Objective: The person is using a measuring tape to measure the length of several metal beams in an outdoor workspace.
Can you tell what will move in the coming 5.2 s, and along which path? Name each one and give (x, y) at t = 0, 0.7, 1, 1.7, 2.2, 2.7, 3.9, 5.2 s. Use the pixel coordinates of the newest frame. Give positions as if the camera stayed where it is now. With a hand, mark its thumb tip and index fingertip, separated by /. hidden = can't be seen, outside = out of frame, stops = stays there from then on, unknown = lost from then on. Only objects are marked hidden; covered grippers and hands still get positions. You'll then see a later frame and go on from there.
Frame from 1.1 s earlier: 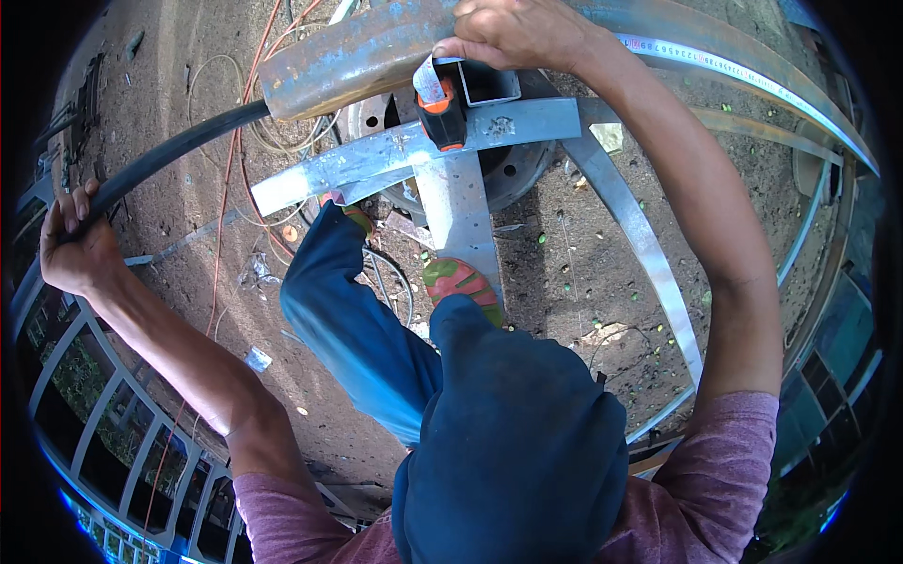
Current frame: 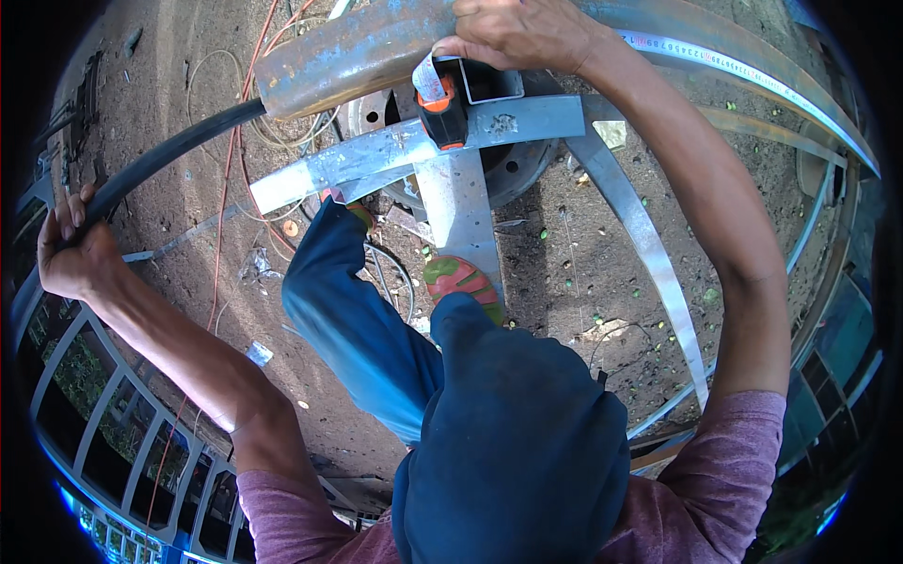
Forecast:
orange and black tape measure: (442, 114) (443, 114) (441, 113) (459, 187) (467, 223) (470, 220) (430, 243) (229, 136)
dark metal pipe: (134, 172) (133, 171) (128, 177) (118, 261) (174, 334) (248, 333) (377, 351) (361, 345)
left hand: (55, 222)/(57, 239) (56, 219)/(57, 235) (55, 219)/(58, 235) (44, 347)/(53, 366) (154, 313)/(163, 338) (281, 280)/(281, 301) (459, 235)/(464, 218) (308, 69)/(305, 86)
right hand: (452, 53)/(495, 39) (453, 51)/(488, 39) (452, 49)/(490, 34) (507, 167)/(560, 166) (502, 220)/(548, 214) (502, 220)/(547, 213) (502, 181)/(543, 178) (343, 366)/(352, 340)

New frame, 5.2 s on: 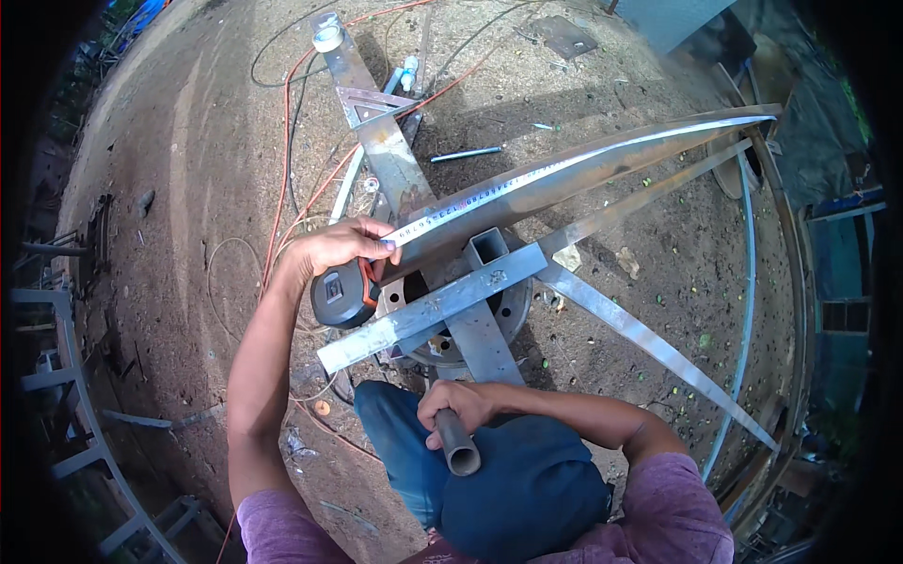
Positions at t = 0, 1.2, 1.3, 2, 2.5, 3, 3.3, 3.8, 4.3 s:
orange and black tape measure: (344, 293) (250, 560) outside (299, 561) (282, 562) outside outside outside outside
dark metal pipe: (451, 431) (460, 503) (468, 514) outside outside outside outside outside outside
left hand: (398, 253)/(392, 264) (278, 545)/(277, 548) (284, 547)/(283, 551) (318, 553)/(317, 559) (308, 562)/(303, 561) outside outside outside outside
right hand: (440, 450)/(443, 431) (459, 498)/(459, 496) (465, 509)/(464, 505) outside outside outside outside outside outside

